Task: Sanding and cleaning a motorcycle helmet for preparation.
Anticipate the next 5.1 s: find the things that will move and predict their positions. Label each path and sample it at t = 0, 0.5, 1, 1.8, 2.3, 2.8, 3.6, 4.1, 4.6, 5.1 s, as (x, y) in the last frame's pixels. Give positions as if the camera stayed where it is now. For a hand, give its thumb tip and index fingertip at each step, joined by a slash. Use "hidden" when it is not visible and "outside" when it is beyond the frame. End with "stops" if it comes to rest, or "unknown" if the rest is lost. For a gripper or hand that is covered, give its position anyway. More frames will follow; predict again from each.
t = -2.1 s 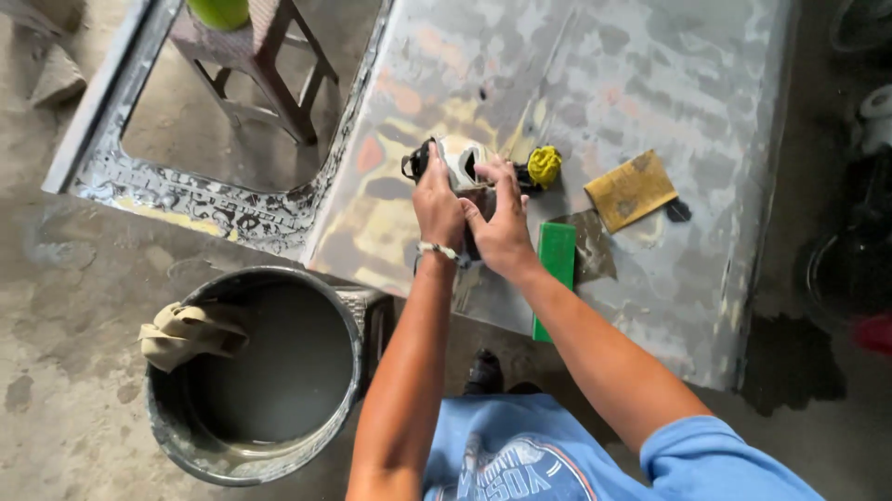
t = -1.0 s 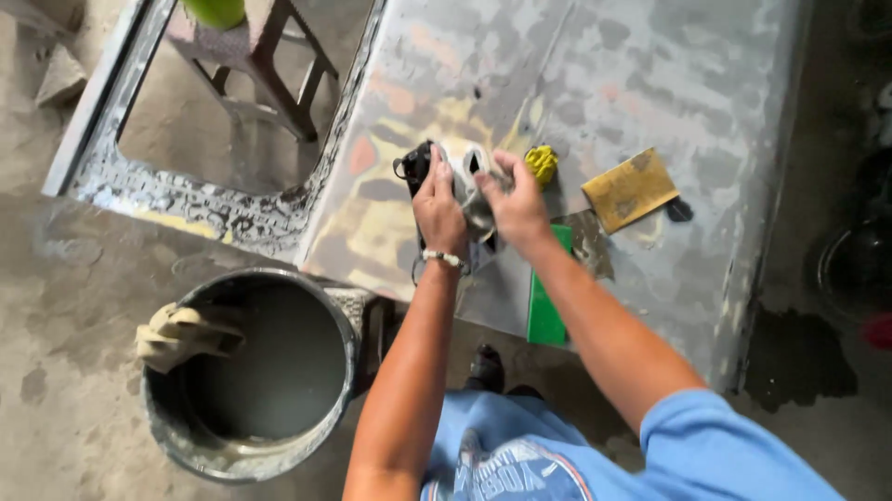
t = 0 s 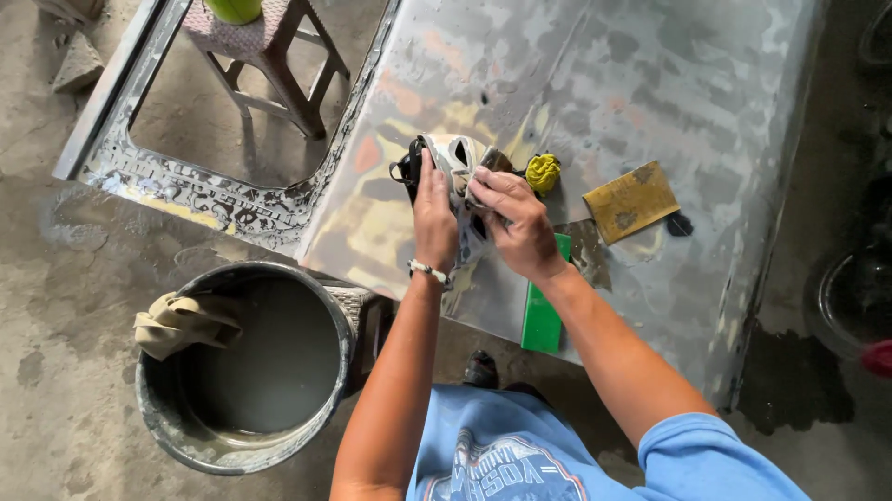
white and grey patchy helmet with black straps: (457, 195) (451, 188) (445, 187) (454, 194) (455, 192) (453, 199) (463, 214) stops
small folded dark sandpaper piece: (493, 170) (474, 167) (467, 180) (460, 182) (462, 167) (471, 176) (498, 187) (498, 200) (498, 212) (498, 225)
left hand: (436, 171)/(427, 149) (437, 173)/(424, 144) (431, 162)/(434, 139) (436, 169)/(439, 148) (440, 171)/(441, 148) (436, 179)/(435, 155) (464, 194)/(440, 166) (462, 199)/(447, 173) (465, 213)/(447, 184) (459, 215)/(444, 192)
right hand: (479, 212)/(474, 180) (464, 185)/(457, 156) (456, 204)/(451, 170) (459, 198)/(455, 172) (458, 194)/(455, 165) (464, 198)/(465, 172) (490, 200)/(486, 175) (495, 213)/(490, 186) (492, 215)/(491, 193) (490, 223)/(489, 197)

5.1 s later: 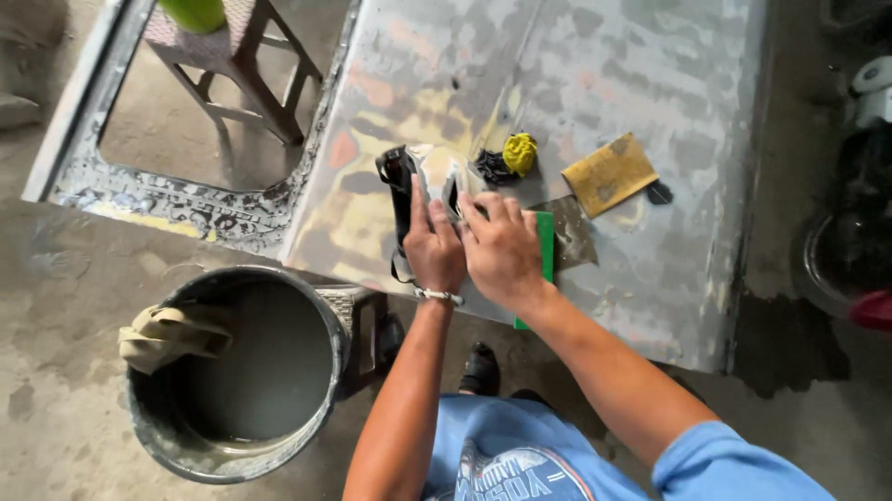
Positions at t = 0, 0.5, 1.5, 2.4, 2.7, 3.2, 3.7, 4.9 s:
white and grey patchy helmet with black straps: (438, 209) (444, 212) (421, 221) (423, 222) (415, 219) (413, 220) (410, 224) (402, 216)
small folded dark sandpaper piece: (475, 212) (489, 224) (460, 226) (446, 236) hidden hidden hidden hidden
left hand: (435, 204)/(417, 183) (420, 201)/(400, 177) (412, 245)/(411, 217) (409, 207)/(414, 233) (409, 208)/(421, 228) (418, 208)/(424, 231) (418, 207)/(426, 228) (402, 197)/(416, 215)
right hand: (467, 211)/(464, 184) (494, 237)/(485, 217) (448, 234)/(453, 204) (439, 247)/(436, 218) (431, 233)/(432, 208) (438, 215)/(448, 197) (440, 212)/(445, 192) (409, 236)/(412, 207)

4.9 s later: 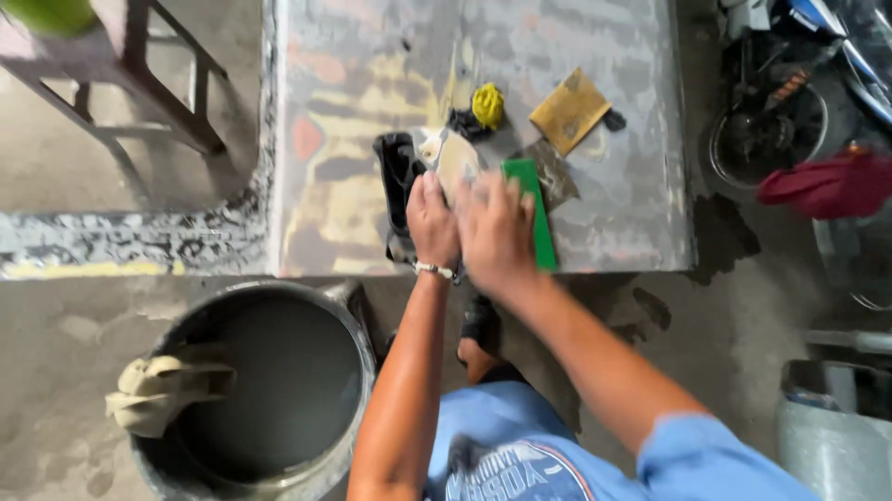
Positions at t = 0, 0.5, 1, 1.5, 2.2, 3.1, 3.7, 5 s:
white and grey patchy helmet with black straps: (432, 195) (440, 201) (447, 204) (440, 203) (437, 213) (445, 216) (455, 219) (448, 208)
small folded dark sandpaper piece: hidden hidden (484, 152) hidden hidden (497, 188) (500, 177) (480, 161)
left hand: (430, 175)/(445, 190) (436, 178)/(453, 192) (425, 193)/(441, 191) (430, 192)/(449, 197) (440, 205)/(452, 217) (426, 219)/(415, 212) (444, 172)/(435, 187) (435, 155)/(426, 180)
right hand: (461, 211)/(455, 180) (475, 161)/(476, 154) (485, 151)/(484, 155) (446, 205)/(438, 184) (463, 194)/(458, 178) (488, 202)/(485, 175) (491, 187)/(495, 179) (465, 171)/(483, 166)

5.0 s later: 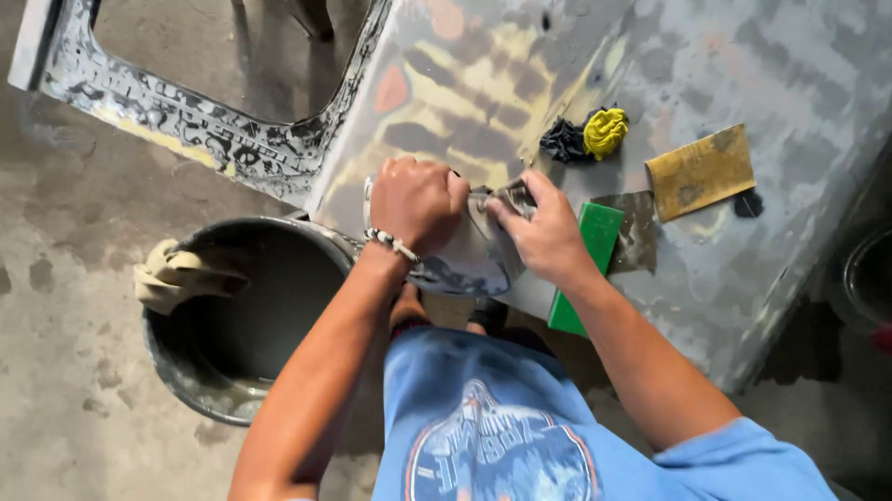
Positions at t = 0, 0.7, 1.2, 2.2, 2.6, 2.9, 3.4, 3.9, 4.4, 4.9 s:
white and grey patchy helmet with black straps: (453, 239) (453, 235) (459, 239) (467, 232) (467, 230) (467, 232) (465, 227) (472, 228) (474, 226) (465, 235)
small folded dark sandpaper piece: (513, 199) (521, 208) (520, 206) (538, 199) (532, 200) (531, 201) (536, 195) (536, 198) (534, 197) (525, 205)
left hand: (460, 181)/(444, 198) (459, 183)/(447, 196) (473, 192)/(454, 203) (520, 179)/(462, 200) (522, 175)/(466, 197) (531, 186)/(472, 200) (529, 174)/(467, 194) (528, 174)/(471, 200) (528, 171)/(472, 194) (520, 183)/(470, 203)
right hand: (490, 205)/(515, 205) (498, 216)/(506, 208) (493, 213)/(502, 209) (508, 214)/(535, 214) (504, 213)/(522, 206) (505, 215)/(502, 204) (507, 205)/(517, 206) (508, 212)/(517, 200) (509, 205)/(522, 189) (500, 217)/(503, 205)

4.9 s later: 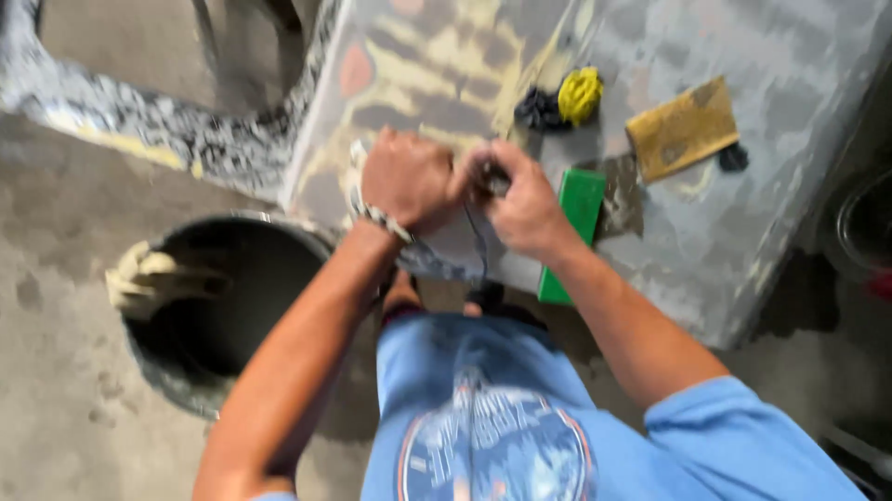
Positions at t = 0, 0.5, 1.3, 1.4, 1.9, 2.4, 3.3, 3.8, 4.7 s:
white and grey patchy helmet with black straps: (435, 217) (434, 219) (434, 220) (432, 217) (429, 222) (423, 224) (433, 245) (425, 237) (401, 239)
small folded dark sandpaper piece: (493, 180) (495, 179) (507, 181) (504, 188) (499, 189) (490, 197) (483, 208) (463, 201) hidden
left hand: (484, 157)/(437, 183) (441, 133)/(423, 179) (421, 143)/(419, 179) (422, 145)/(418, 183) (426, 147)/(421, 179) (441, 152)/(418, 190) (430, 206)/(414, 216) (429, 193)/(415, 206) (411, 199)/(408, 210)
right hand: (469, 195)/(470, 181) (469, 184)/(486, 184) (480, 187)/(493, 172) (475, 197)/(485, 186) (478, 191)/(497, 180) (472, 200)/(487, 184) (486, 213)/(480, 199) (463, 202)/(459, 196) (453, 231)/(435, 217)

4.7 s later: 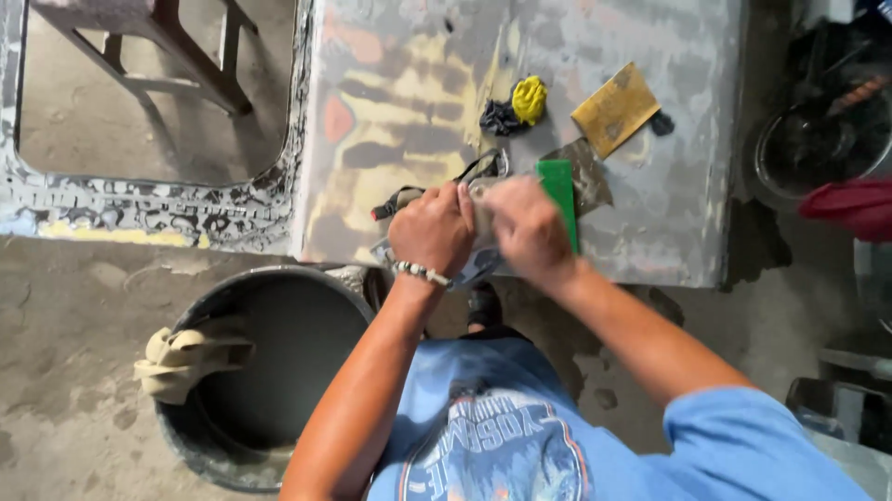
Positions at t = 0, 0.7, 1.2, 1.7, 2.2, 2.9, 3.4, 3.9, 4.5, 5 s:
white and grey patchy helmet with black straps: (457, 227) (460, 230) (463, 237) (464, 229) (484, 219) (489, 210) (479, 214) (472, 218) (462, 220) (458, 225)
small folded dark sandpaper piece: hidden hidden hidden hidden hidden (520, 186) (530, 176) (507, 182) stops
right hand: (500, 212)/(486, 200) (504, 210)/(494, 200) (503, 199)/(500, 193) (490, 225)/(483, 215) (518, 205)/(516, 197) (509, 188)/(510, 179) (516, 182)/(513, 175) (495, 183)/(493, 177) (495, 188)/(492, 182) (483, 189)/(486, 186)

